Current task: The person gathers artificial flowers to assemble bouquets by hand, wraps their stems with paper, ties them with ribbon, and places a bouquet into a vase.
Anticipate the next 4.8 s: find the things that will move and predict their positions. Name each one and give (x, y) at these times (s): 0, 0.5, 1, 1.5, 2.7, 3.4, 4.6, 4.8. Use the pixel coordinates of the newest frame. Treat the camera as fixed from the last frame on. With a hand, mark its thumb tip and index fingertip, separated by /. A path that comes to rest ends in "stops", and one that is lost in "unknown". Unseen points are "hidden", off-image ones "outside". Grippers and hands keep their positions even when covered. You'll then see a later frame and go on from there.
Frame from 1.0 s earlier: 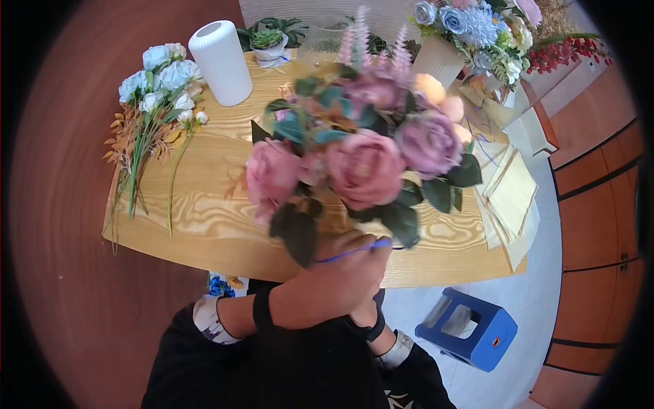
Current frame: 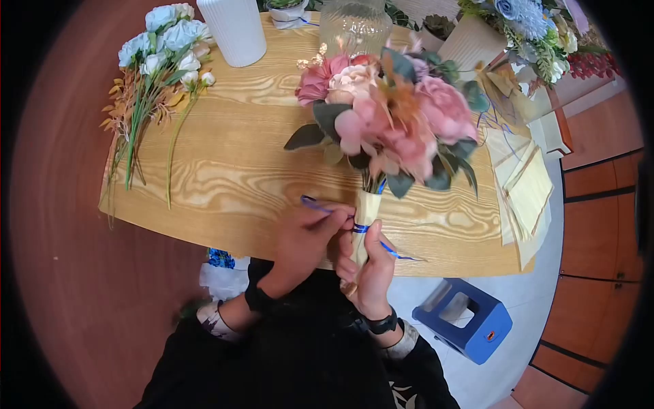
pink flower bouquet with paper-wrapped stems: (386, 138) (382, 148) (375, 167) (372, 171) (371, 169) (376, 169) (368, 171) (366, 156)
blue ribbon: (361, 228) (354, 239) (367, 258) (343, 247) (367, 253) (341, 252) (331, 248) (334, 241)
left hand: (342, 211)/(350, 211) (340, 219)/(341, 209) (345, 254)/(349, 248) (338, 247)/(337, 243) (333, 252)/(345, 245) (337, 249)/(341, 247) (292, 209)/(297, 238) (294, 207)/(298, 233)
right hand: (382, 222)/(349, 226) (353, 230)/(350, 242) (353, 261)/(355, 252) (354, 255)/(355, 241) (352, 250)/(350, 246) (354, 245)/(352, 241) (395, 241)/(385, 252) (401, 241)/(383, 253)

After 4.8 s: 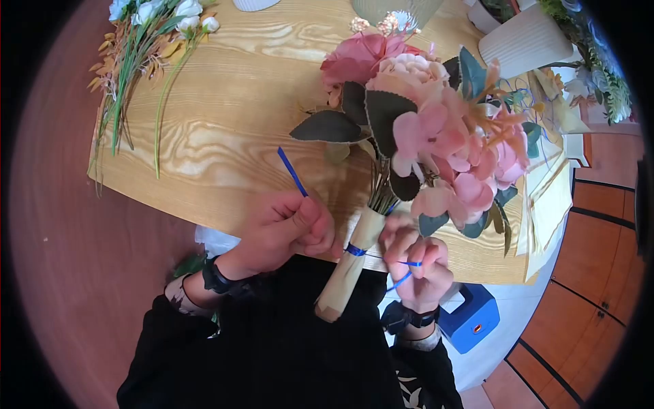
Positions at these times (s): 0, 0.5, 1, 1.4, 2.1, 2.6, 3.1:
pink flower bouquet with paper-wrapped stems: (411, 148) (406, 167) (401, 152) (401, 144) (409, 137) (407, 132) (405, 147)
blue ribbon: (356, 251) (357, 247) (363, 255) (368, 263) (371, 244) (374, 238) (354, 236)
left hand: (310, 206)/(311, 234) (330, 208)/(322, 235) (343, 271)/(354, 268) (347, 280)/(371, 275) (351, 233)/(358, 221) (357, 226)/(362, 216) (351, 229)/(348, 231)
right hand: (431, 259)/(407, 265) (412, 236)/(411, 209) (345, 255)/(346, 251) (344, 241)/(349, 245) (376, 241)/(362, 248) (404, 267)/(395, 270) (346, 261)/(370, 221)

